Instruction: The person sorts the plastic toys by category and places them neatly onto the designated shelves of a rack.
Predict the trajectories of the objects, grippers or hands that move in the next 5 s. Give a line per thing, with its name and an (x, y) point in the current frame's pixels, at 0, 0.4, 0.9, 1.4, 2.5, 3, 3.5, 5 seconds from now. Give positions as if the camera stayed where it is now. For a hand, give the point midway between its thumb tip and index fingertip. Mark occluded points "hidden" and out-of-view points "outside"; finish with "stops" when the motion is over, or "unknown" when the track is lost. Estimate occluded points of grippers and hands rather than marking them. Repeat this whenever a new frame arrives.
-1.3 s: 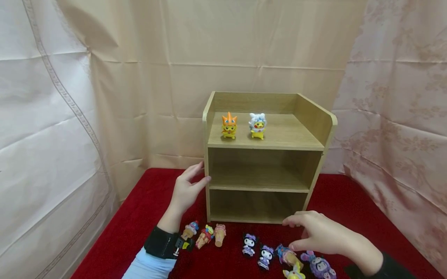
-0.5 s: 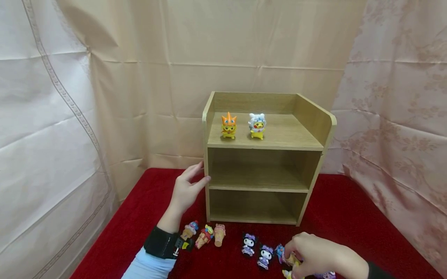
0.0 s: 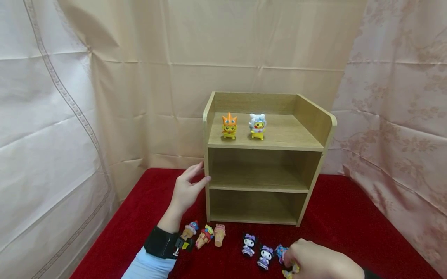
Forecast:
yellow Pikachu figure with white long-eared hood: (292, 272) (292, 273) (292, 273) (292, 266) (285, 233) (284, 206) (291, 183) (303, 129)

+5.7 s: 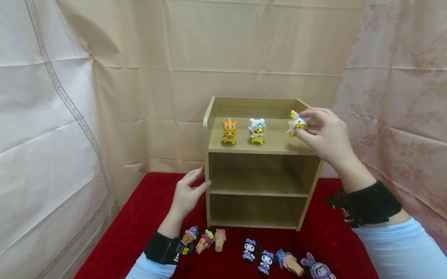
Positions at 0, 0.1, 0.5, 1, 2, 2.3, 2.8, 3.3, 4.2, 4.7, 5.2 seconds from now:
yellow Pikachu figure with white long-eared hood: (298, 124) (297, 125) (293, 129) stops
right hand: (299, 124) (298, 125) (295, 127) (293, 128) (291, 129) (292, 129) (292, 129) (292, 129) (300, 129) (298, 151) (284, 177)

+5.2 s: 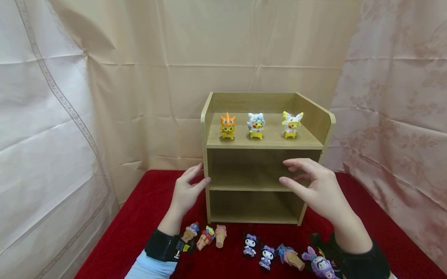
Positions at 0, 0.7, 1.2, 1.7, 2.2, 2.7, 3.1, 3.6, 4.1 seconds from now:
right hand: (284, 173) (266, 200) (257, 213) (249, 225) (244, 236) (243, 242) (244, 246) stops

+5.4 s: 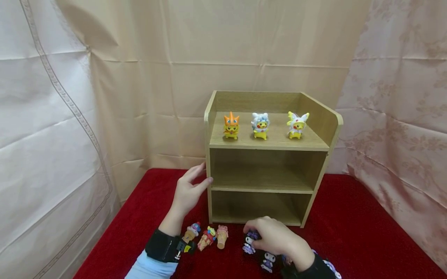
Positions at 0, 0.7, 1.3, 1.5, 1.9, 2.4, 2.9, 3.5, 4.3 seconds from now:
black and purple Kuromi figure: (250, 243) (257, 220) (270, 200) (272, 198) (273, 196) (270, 190) (264, 179) (256, 172) (243, 170)
right hand: (248, 239) (255, 216) (271, 199) (273, 197) (275, 195) (272, 188) (265, 177) (255, 170) (242, 168)

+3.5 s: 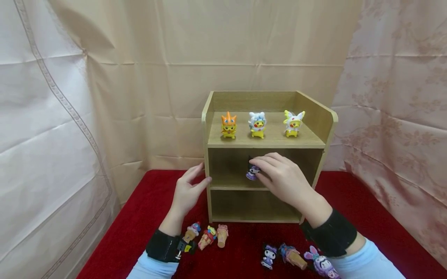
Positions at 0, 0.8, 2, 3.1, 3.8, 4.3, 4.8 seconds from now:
black and purple Kuromi figure: (254, 170) (241, 169) (227, 171) stops
right hand: (253, 169) (240, 167) (226, 169) stops

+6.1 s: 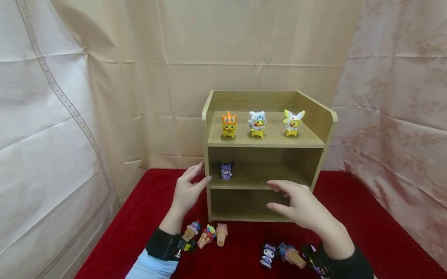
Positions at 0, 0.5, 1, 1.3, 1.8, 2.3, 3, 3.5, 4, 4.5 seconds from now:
right hand: (268, 194) (271, 208) (270, 227) (268, 233) (269, 240) (270, 245) (269, 251) stops

